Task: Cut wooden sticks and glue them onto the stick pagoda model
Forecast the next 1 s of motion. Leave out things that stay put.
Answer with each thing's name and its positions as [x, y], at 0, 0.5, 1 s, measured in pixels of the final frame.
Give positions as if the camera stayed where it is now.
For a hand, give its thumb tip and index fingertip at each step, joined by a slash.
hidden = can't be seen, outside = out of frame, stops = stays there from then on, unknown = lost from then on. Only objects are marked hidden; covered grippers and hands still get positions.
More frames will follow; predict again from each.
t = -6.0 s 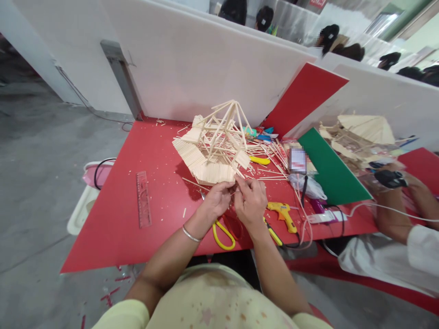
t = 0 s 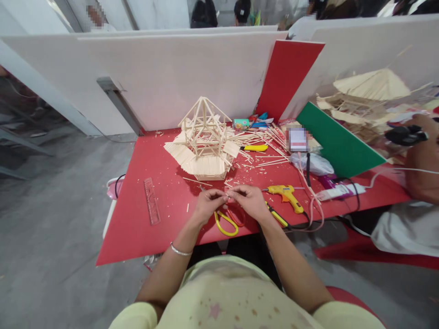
short wooden stick piece: [227, 194] [230, 184] [231, 185]
left hand: [231, 198]/[228, 199] [230, 187]/[231, 189] [229, 183]/[228, 186]

